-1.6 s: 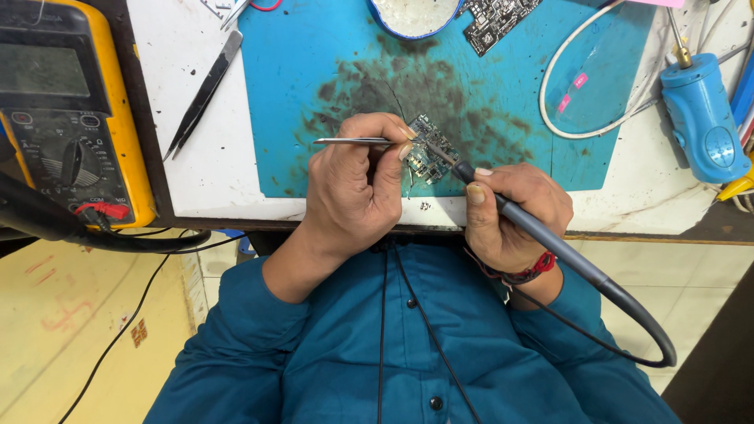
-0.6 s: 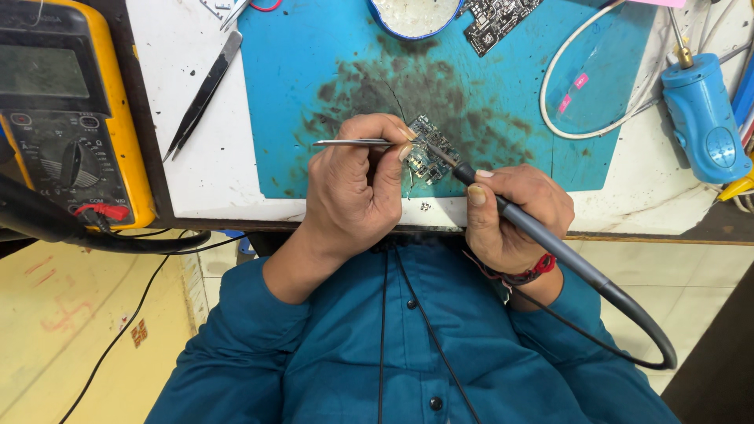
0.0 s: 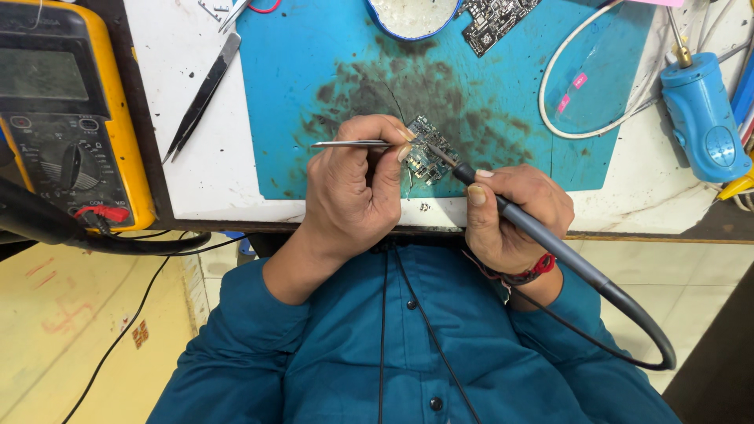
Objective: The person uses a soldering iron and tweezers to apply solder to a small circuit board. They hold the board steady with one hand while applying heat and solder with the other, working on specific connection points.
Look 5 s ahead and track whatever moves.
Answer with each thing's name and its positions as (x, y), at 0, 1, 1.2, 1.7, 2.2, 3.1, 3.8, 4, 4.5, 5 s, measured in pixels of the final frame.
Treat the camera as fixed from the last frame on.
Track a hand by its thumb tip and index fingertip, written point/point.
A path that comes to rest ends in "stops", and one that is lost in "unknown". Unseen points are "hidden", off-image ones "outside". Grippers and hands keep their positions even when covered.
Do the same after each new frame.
grey soldering iron: (530, 226) (533, 228) (533, 229) (536, 236) (527, 241) stops

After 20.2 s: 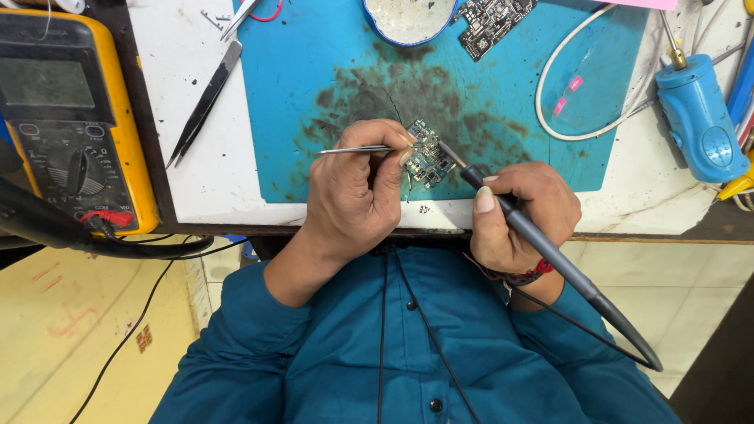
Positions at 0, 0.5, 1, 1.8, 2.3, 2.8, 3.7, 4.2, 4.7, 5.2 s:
grey soldering iron: (537, 239) (535, 237) (535, 239) (536, 239) (536, 240) (535, 239) (530, 240) (543, 219) (540, 239) (539, 235)
silver tweezers: (368, 148) (366, 150) (366, 151) (367, 150) (367, 149) (367, 149) (364, 150) (355, 140) (373, 139) (373, 141)
right hand: (485, 186)/(497, 181) (483, 186)/(495, 180) (482, 187)/(494, 182) (483, 186)/(495, 181) (482, 186)/(494, 182) (479, 188)/(493, 181) (480, 188)/(493, 183) (502, 184)/(518, 159) (482, 187)/(494, 185) (481, 182)/(494, 182)

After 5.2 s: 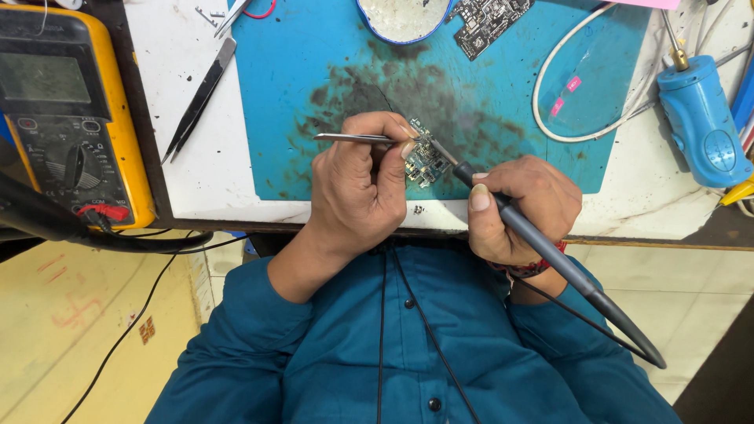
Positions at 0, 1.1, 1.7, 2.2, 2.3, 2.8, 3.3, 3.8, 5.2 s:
right hand: (477, 182)/(490, 182) (476, 186)/(489, 185) (479, 184)/(493, 184) (478, 184)/(492, 184) (478, 183)/(492, 184) (485, 184)/(496, 182) (489, 179)/(499, 169) (483, 185)/(494, 186) (484, 183)/(496, 186)

